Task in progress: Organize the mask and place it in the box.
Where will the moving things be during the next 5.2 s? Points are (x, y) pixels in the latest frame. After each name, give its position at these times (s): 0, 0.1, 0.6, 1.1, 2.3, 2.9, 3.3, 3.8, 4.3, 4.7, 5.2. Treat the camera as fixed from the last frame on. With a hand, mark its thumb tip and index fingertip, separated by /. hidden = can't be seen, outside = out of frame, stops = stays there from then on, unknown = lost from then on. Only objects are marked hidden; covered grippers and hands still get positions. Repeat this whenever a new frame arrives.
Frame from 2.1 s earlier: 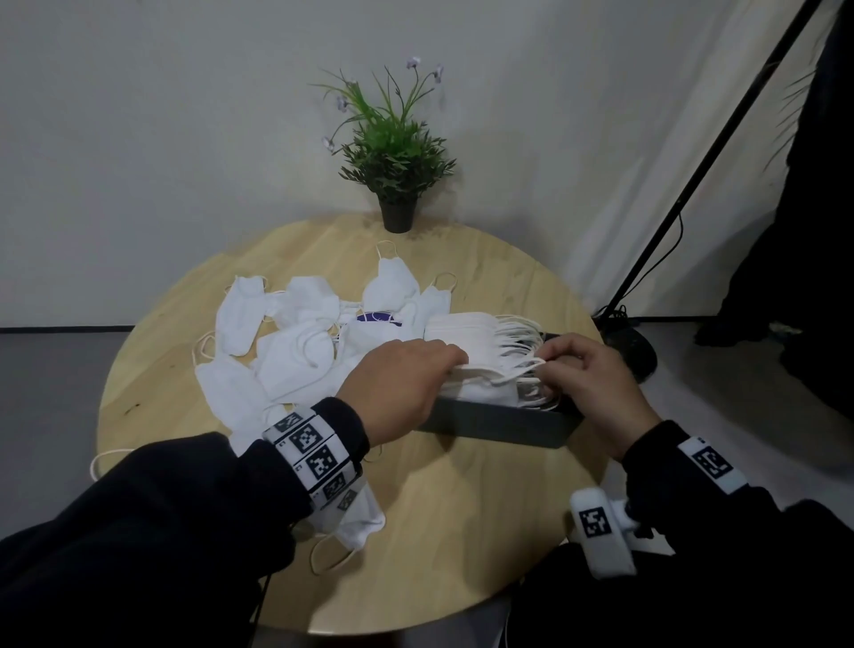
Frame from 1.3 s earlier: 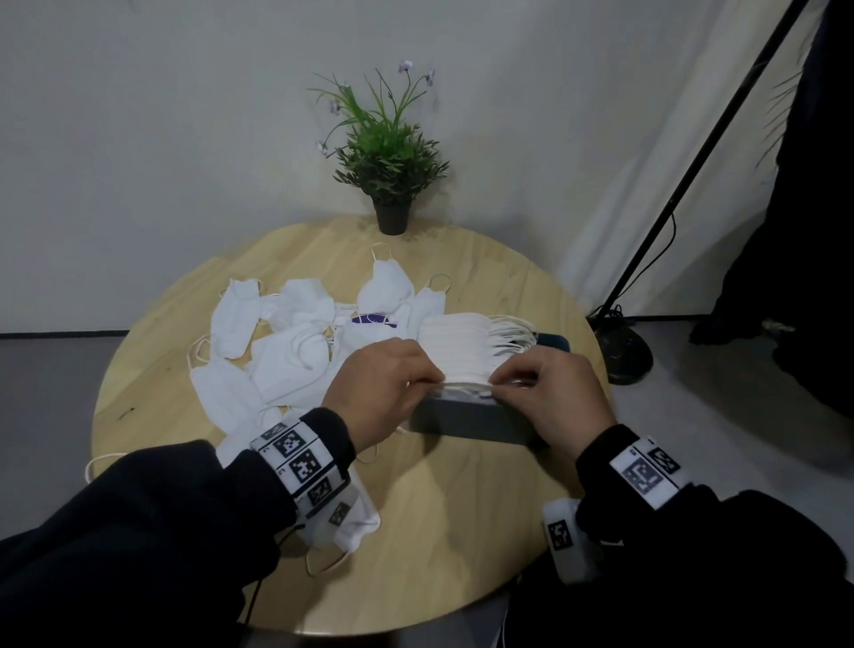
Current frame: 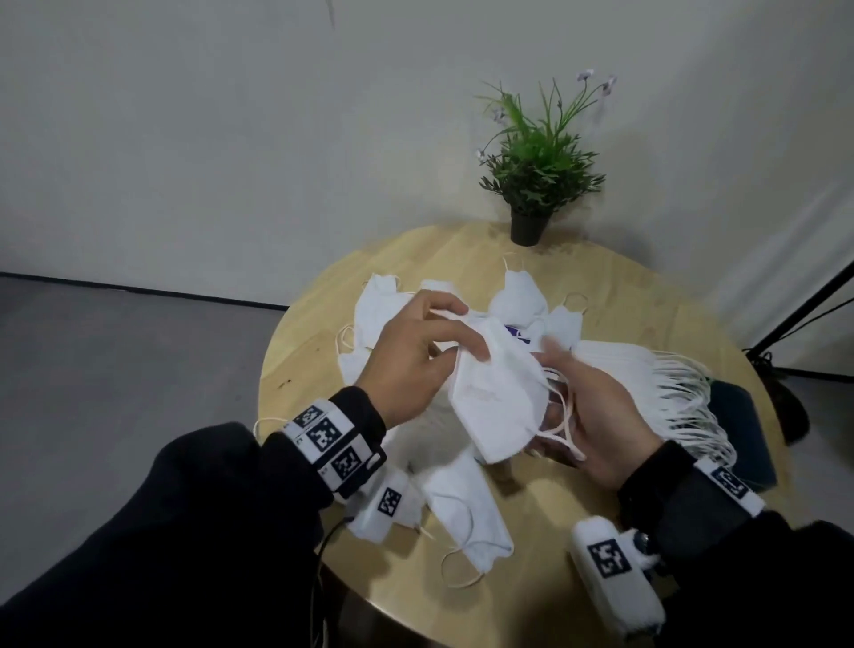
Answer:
stack of folded white masks: (640, 390) (640, 390) (640, 390) (640, 390) (640, 390) (640, 390) (640, 390) (622, 403) (605, 421) (607, 421) (627, 420)
white half-fold respirator mask: (498, 394) (510, 401) (514, 398) (534, 330) (635, 433) (640, 436) (632, 430) hidden hidden hidden hidden
left hand: (444, 354)/(482, 357) (449, 361)/(491, 363) (469, 355)/(486, 337) (488, 347)/(479, 338) (594, 419)/(587, 422) (603, 416)/(593, 421) (579, 408)/(580, 412) (534, 394)/(537, 395) (557, 396)/(553, 419) (564, 392)/(549, 405) (643, 484)/(606, 354)
right hand: (540, 343)/(506, 366) (519, 388)/(517, 370) (605, 389)/(593, 369) (656, 429)/(669, 446) (700, 449)/(708, 456) (649, 457)/(681, 442) (715, 453)/(717, 440) (665, 378)/(650, 393) (649, 375)/(605, 407) (667, 379)/(613, 402) (654, 372)/(602, 395)

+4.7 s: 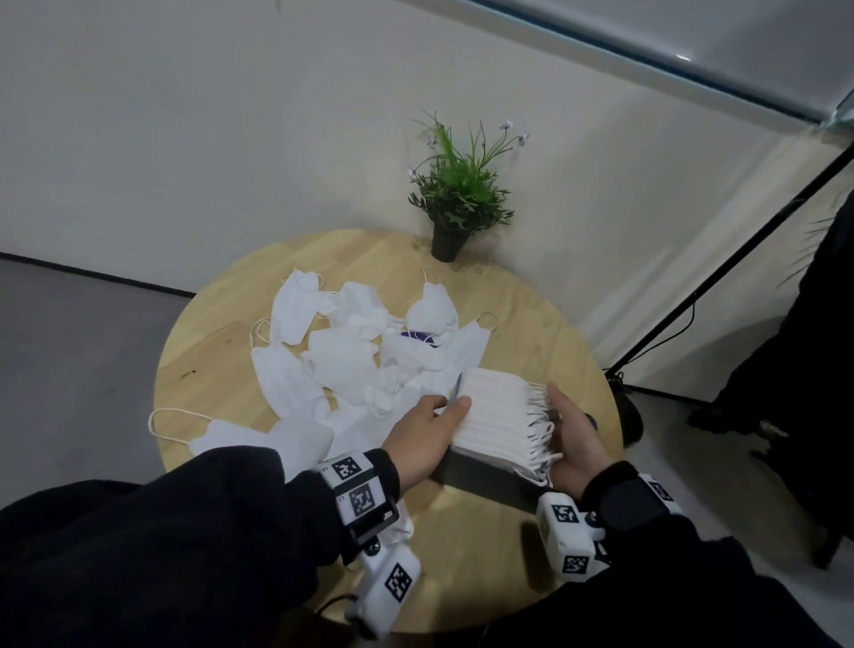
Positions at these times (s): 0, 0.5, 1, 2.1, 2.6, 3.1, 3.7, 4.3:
stack of folded white masks: (500, 418) (512, 418) (510, 414) (487, 418) (492, 424) (509, 432) (501, 429) (529, 420)
left hand: (468, 392)/(455, 405) (522, 469)/(503, 363) (488, 449)/(494, 367) (456, 369)/(455, 390) (446, 367)/(453, 398) (478, 407)/(471, 405) (453, 395)/(466, 414) (543, 460)/(515, 367)
right hand: (547, 386)/(506, 405) (538, 381)/(498, 398) (562, 387)/(519, 401) (537, 376)/(491, 403) (556, 386)/(512, 415) (552, 394)/(505, 423) (554, 392)/(501, 412) (563, 383)/(518, 400)

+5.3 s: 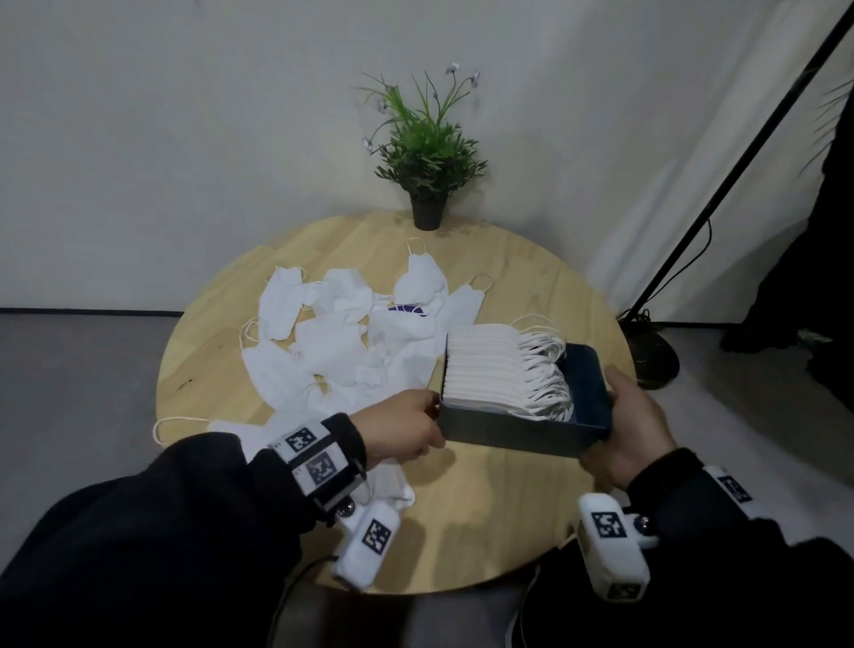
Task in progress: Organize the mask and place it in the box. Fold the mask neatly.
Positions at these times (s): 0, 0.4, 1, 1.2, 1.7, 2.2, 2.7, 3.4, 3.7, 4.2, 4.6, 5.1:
dark blue plastic box: (523, 425) (532, 394) (504, 391) stops
stack of folded white masks: (499, 370) (516, 342) (513, 338) (515, 338) (502, 340) stops
flat white face mask: hidden hidden hidden hidden hidden (289, 435) (299, 328) (289, 342) (311, 309) (333, 304) (381, 404) (360, 402)
flat white face mask: (390, 484) (390, 484) (390, 484) (390, 484) (390, 484) (361, 462) (377, 461) (403, 365) (404, 350) (406, 358) (386, 390) (360, 399)
left hand: (442, 445)/(454, 423) (475, 408)/(480, 358) (490, 355)/(492, 336) (490, 344)/(490, 336) (367, 336)/(379, 324) (269, 460)/(289, 402) (305, 338)/(295, 323) (294, 334)/(288, 342) (312, 311)/(319, 303) (331, 306)/(340, 297) (367, 398)/(356, 397) (360, 383)/(369, 380)
right hand: (597, 365)/(570, 380) (612, 332)/(609, 341) (556, 298)/(547, 325) (564, 303)/(538, 328) (551, 309)/(541, 306) (386, 459)/(383, 423) (385, 452)/(397, 429) (437, 365)/(436, 363) (442, 360)/(438, 343) (429, 387)/(420, 341) (432, 406)/(415, 384) (451, 334)/(469, 357)

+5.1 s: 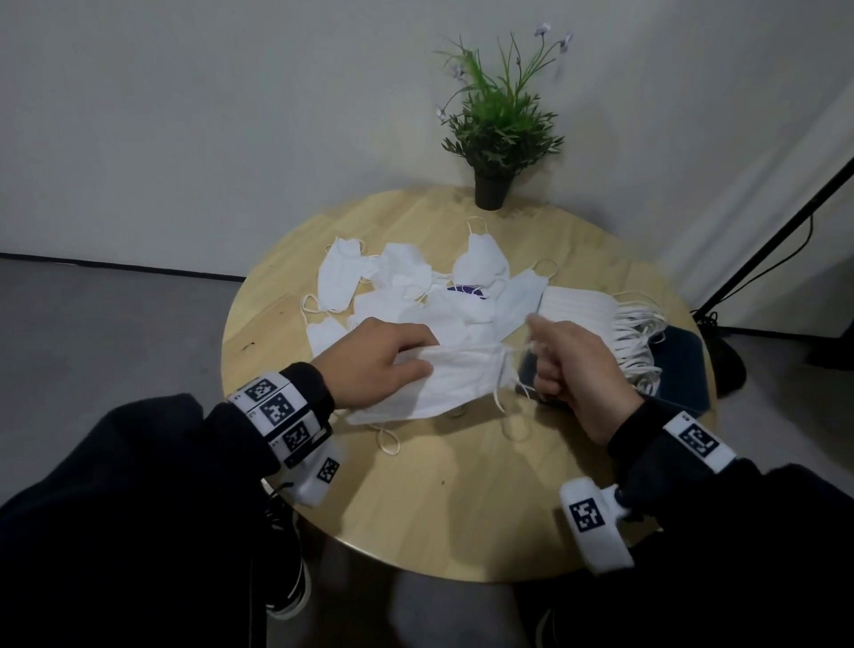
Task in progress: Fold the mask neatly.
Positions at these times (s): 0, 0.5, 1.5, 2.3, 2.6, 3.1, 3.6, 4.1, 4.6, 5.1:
flat white face mask: (434, 382) (466, 356) (466, 438) (458, 461) (456, 474) (463, 493) (463, 493) (463, 493) hidden hidden
flat white face mask: (440, 379) (466, 358) (466, 440) (458, 463) (457, 477) (461, 485) hidden hidden hidden hidden
flat white face mask: (327, 335) (327, 335) (327, 335) (353, 387) (343, 388) (446, 412) (473, 447) (462, 469) (464, 470) (456, 463)
left hand: (426, 362)/(435, 360) (401, 365)/(400, 356) (348, 393)/(360, 372) (333, 398)/(350, 356) (326, 399)/(331, 366) (452, 405)/(446, 398) (384, 418)/(376, 419) (379, 439)/(369, 435) (411, 490)/(438, 444) (440, 440)/(438, 408)
right hand: (528, 320)/(547, 346) (555, 338)/(563, 364) (569, 442)/(569, 427) (487, 480)/(471, 433) (484, 476)/(464, 440) (492, 396)/(490, 382) (571, 466)/(564, 451) (575, 476)/(580, 462) (500, 508)/(480, 447) (478, 439)/(483, 405)

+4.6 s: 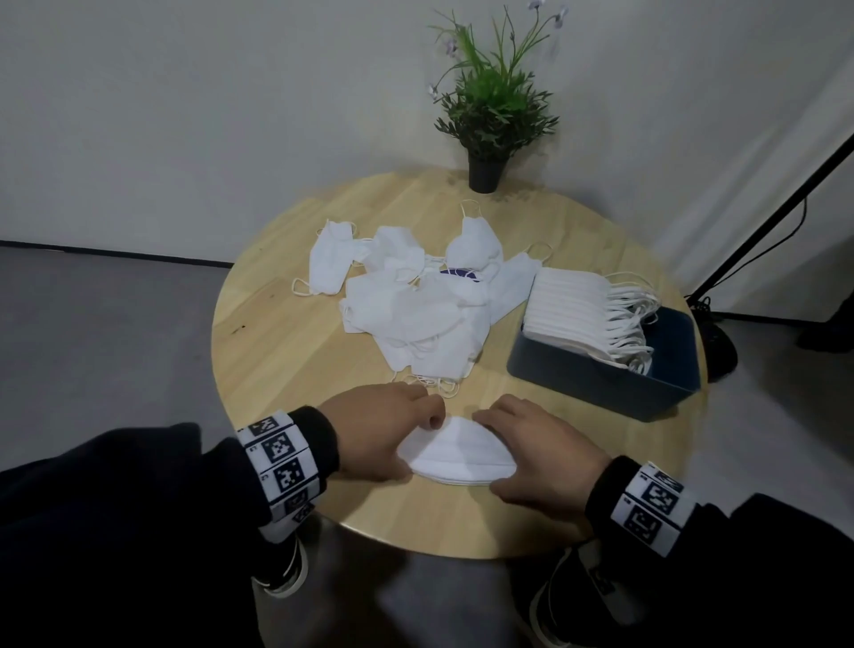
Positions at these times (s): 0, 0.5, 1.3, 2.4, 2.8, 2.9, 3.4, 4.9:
flat white face mask: hidden (412, 316) (404, 262) (482, 259) (503, 273) (498, 280) (475, 304) (450, 334)
flat white face mask: hidden hidden (407, 365) (413, 345) (375, 346) (372, 347) (359, 238) (436, 352)
left hand: (404, 470)/(430, 425) (432, 420)/(430, 389) (405, 271)/(411, 258) (417, 342)/(388, 299) (346, 324)/(350, 310) (354, 328)/(346, 324) (341, 264)/(338, 261) (426, 343)/(428, 335)
right hand: (492, 486)/(473, 428) (470, 419)/(475, 386) (455, 321)/(468, 343) (497, 285)/(496, 287) (509, 304)/(506, 287) (501, 303)/(501, 291) (478, 321)/(481, 301) (466, 352)/(456, 333)

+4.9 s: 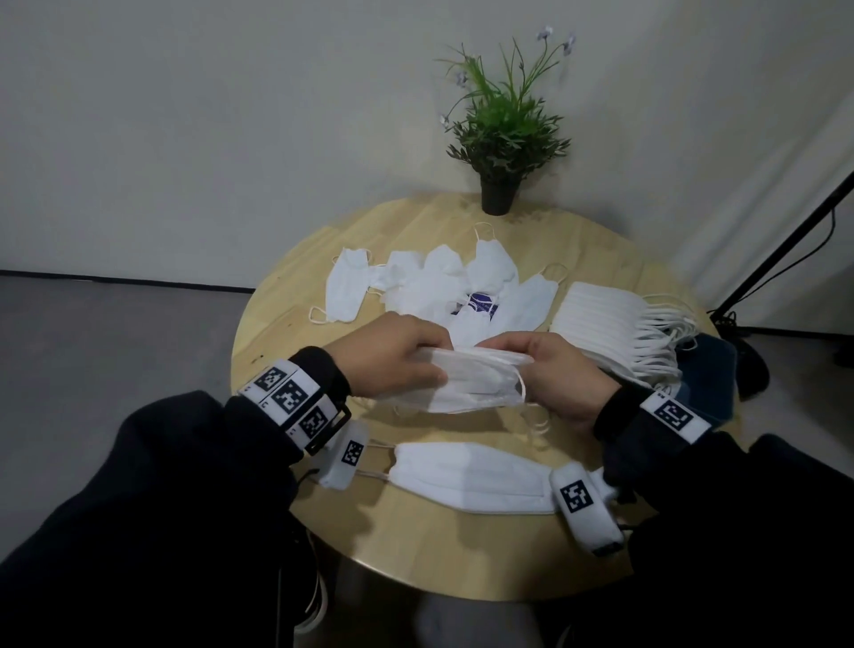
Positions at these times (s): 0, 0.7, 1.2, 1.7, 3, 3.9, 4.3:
flat white face mask: (467, 363) (451, 377) (487, 372) (479, 464) (486, 456) (479, 455) (479, 455)
flat white face mask: (454, 382) (443, 381) (487, 376) (479, 467) (486, 459) (479, 458) (479, 458)
flat white face mask: (467, 330) (467, 330) (467, 330) (467, 330) (467, 330) (454, 371) (457, 354)
left hand: (443, 374)/(445, 365) (444, 375)/(413, 371) (389, 358)/(386, 348) (344, 437)/(342, 415) (452, 496)/(465, 423) (410, 394)/(432, 362) (433, 379)/(440, 339)
right hand: (484, 382)/(473, 362) (518, 366)/(528, 378) (607, 367)/(643, 379) (612, 480)/(598, 471) (507, 500)/(498, 421) (489, 387)/(504, 375) (472, 357)/(486, 356)

